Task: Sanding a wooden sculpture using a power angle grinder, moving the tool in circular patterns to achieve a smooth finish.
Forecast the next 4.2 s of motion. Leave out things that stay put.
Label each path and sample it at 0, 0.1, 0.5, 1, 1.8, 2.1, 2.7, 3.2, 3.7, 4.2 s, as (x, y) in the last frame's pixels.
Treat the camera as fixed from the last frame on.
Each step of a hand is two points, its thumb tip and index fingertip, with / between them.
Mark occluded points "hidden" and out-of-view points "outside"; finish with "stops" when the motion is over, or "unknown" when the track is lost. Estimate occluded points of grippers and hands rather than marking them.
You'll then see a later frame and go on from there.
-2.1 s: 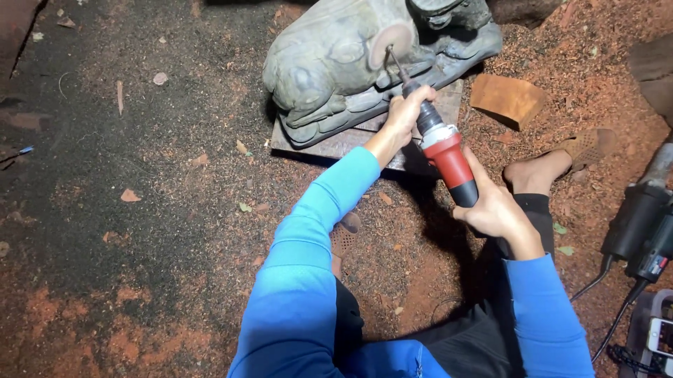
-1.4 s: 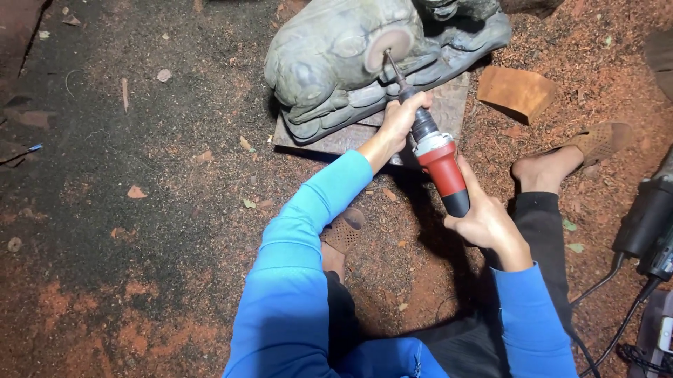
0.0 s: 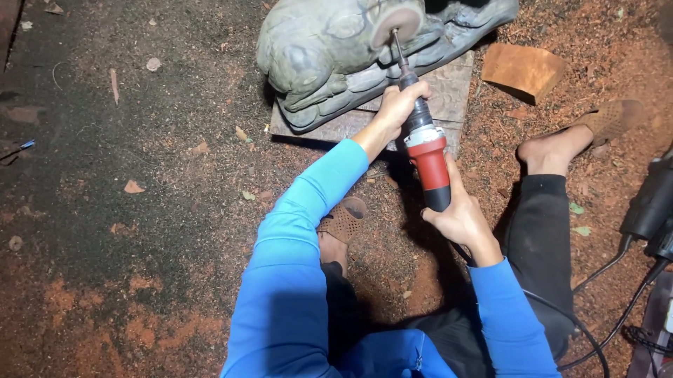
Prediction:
red and black grinder with sanding disc: (424, 138) (422, 137) (402, 151) (396, 156) (369, 161) (377, 167) (405, 131) (400, 100) (365, 137) (344, 164)
left hand: (435, 92)/(426, 98) (432, 92)/(423, 97) (412, 101)/(408, 101) (406, 112)/(403, 110) (384, 113)/(385, 100) (397, 125)/(397, 117) (422, 81)/(425, 74) (401, 44)/(412, 37) (356, 86)/(362, 71) (323, 124)/(324, 104)
right hand: (419, 211)/(445, 152) (419, 212)/(445, 153) (405, 222)/(426, 165) (394, 226)/(416, 170) (361, 231)/(386, 175) (369, 234)/(396, 180) (398, 211)/(424, 148) (408, 189)/(422, 117) (380, 213)/(390, 149) (380, 228)/(367, 169)

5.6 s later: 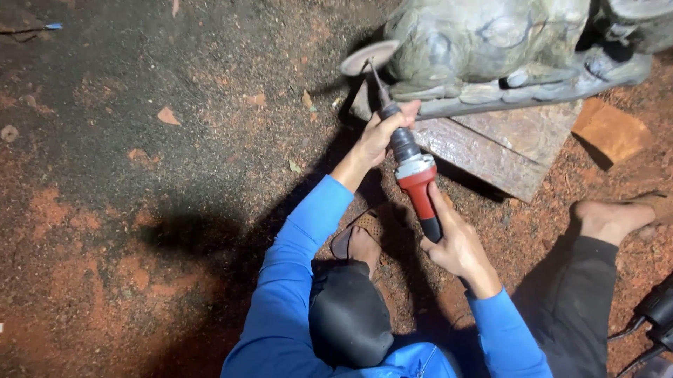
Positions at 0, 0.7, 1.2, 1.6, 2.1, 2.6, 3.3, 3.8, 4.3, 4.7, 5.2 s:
red and black grinder with sanding disc: (413, 167) (436, 161) (434, 158) (430, 155) (414, 162) (413, 185) (406, 174) (411, 189) (406, 193) (393, 194) (391, 197)
left hand: (413, 118)/(419, 107) (445, 106)/(442, 88) (432, 106)/(435, 112) (420, 109)/(438, 99) (405, 114)/(423, 98) (413, 141)/(415, 145) (404, 129)/(407, 137) (414, 143)/(414, 148) (414, 148)/(415, 134) (410, 154)/(405, 153) (408, 157)/(402, 156)
right hand: (425, 240)/(435, 179) (440, 238)/(458, 178) (452, 237)/(457, 172) (458, 237)/(456, 170) (441, 234)/(437, 173) (422, 259)/(433, 202) (419, 244)/(425, 188) (420, 261)/(432, 204) (407, 261)/(423, 208) (387, 257)/(406, 210) (382, 257)/(403, 214)

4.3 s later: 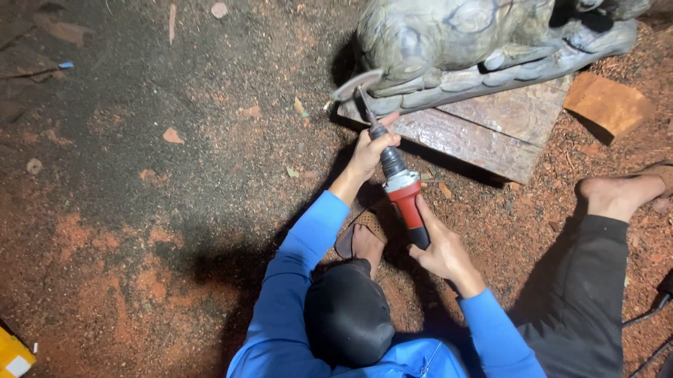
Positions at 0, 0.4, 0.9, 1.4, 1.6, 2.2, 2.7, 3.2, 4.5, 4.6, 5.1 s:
red and black grinder with sanding disc: (401, 183) (391, 186) (390, 189) (395, 187) (410, 185) (413, 181) (422, 185) (417, 183) (387, 191) (386, 192) (380, 193)
left hand: (401, 138)/(403, 125) (400, 145)/(396, 145) (398, 148)/(394, 147) (401, 142)/(401, 130) (418, 140)/(420, 130) (420, 129)/(419, 133) (447, 139)/(442, 130) (437, 140)/(421, 125) (401, 158)/(396, 157) (396, 156)/(392, 155) (380, 159)/(380, 156)
right hand: (410, 250)/(421, 197) (392, 248)/(408, 201) (390, 250)/(406, 206) (399, 252)/(411, 203) (411, 258)/(428, 204) (413, 256)/(430, 197) (412, 257)/(438, 200) (412, 248)/(431, 197) (388, 247)/(401, 202) (388, 249)/(399, 203) (392, 251)/(396, 204)

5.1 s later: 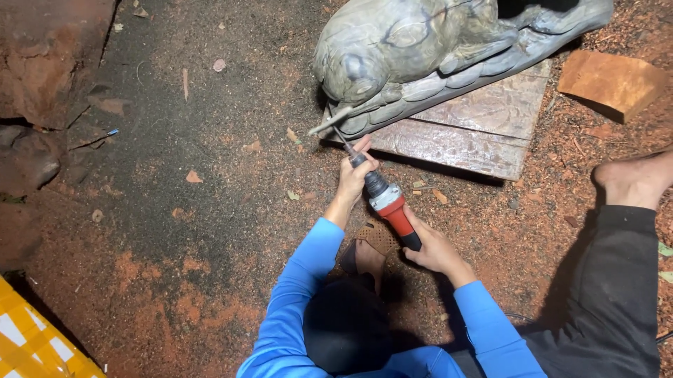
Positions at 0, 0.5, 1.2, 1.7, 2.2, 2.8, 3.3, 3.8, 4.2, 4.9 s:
red and black grinder with sanding disc: (385, 197) (379, 197) (374, 209) (379, 212) (403, 211) (424, 204) (428, 204) (416, 198) (404, 190) (414, 200)
left hand: (377, 165)/(379, 162) (371, 161)/(372, 164) (382, 173)/(377, 174) (388, 176)/(382, 175) (400, 169)/(395, 153) (411, 160)/(404, 144) (414, 161)/(407, 145) (399, 156)/(392, 138) (388, 146)/(385, 129) (400, 158)/(408, 140)
right hand: (406, 254)/(406, 207) (403, 257)/(402, 208) (377, 264)/(391, 218) (381, 267)/(396, 221) (416, 279)/(423, 222) (449, 279)/(450, 216) (462, 278)/(458, 214) (448, 271)/(444, 209) (435, 256)/(429, 195) (444, 273)/(439, 209)

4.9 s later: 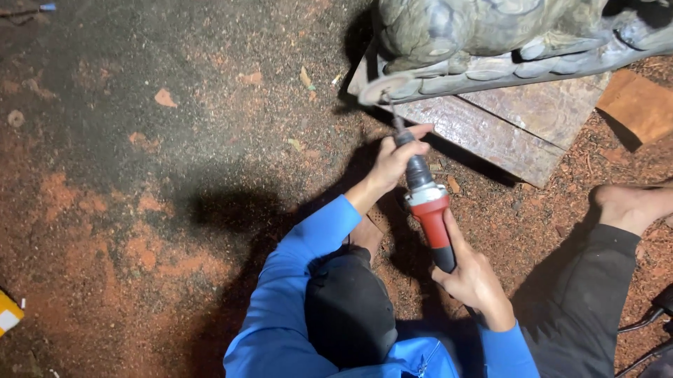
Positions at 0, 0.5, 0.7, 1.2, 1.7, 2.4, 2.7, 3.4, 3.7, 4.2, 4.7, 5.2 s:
red and black grinder with sanding disc: (426, 195) (423, 187) (416, 182) (411, 172) (412, 177) (412, 176) (412, 173) (419, 166) (419, 178) (411, 184) (414, 192) (399, 193)
left hand: (425, 147)/(432, 126) (423, 139)/(426, 120) (413, 131)/(416, 136) (413, 123)/(414, 128) (424, 133)/(420, 129) (419, 132)/(417, 134) (417, 131)/(414, 135) (426, 117)/(428, 116) (433, 137)/(434, 131) (424, 144)/(422, 146) (425, 152)/(424, 152) (417, 158)/(412, 155)
right hand: (442, 276)/(449, 210) (435, 266)/(447, 202) (433, 259)/(440, 194) (422, 248)/(434, 187) (408, 240)/(429, 194) (409, 241)/(428, 192) (414, 241)/(431, 189) (415, 237)/(436, 177) (408, 240)/(434, 195) (407, 249)/(427, 198) (409, 258)/(429, 208) (390, 252)/(413, 205)

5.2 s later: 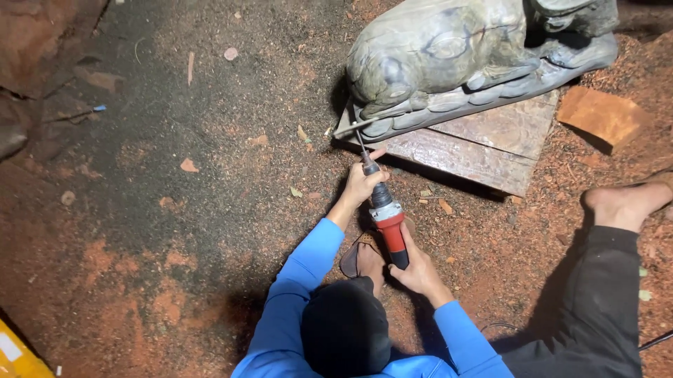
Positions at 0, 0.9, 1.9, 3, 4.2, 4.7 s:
red and black grinder with sanding disc: (386, 212) (387, 213) (389, 211) (395, 210) (417, 198) (418, 191)
left hand: (392, 178)/(389, 177) (396, 178)/(392, 170) (395, 176)/(390, 174) (399, 174)/(389, 161) (434, 161)/(422, 162) (437, 153)/(424, 150)
right hand: (388, 270)/(403, 225) (387, 268)/(402, 226) (390, 267)/(406, 223) (395, 266)/(411, 221) (404, 260)/(431, 211) (405, 254)/(427, 205)

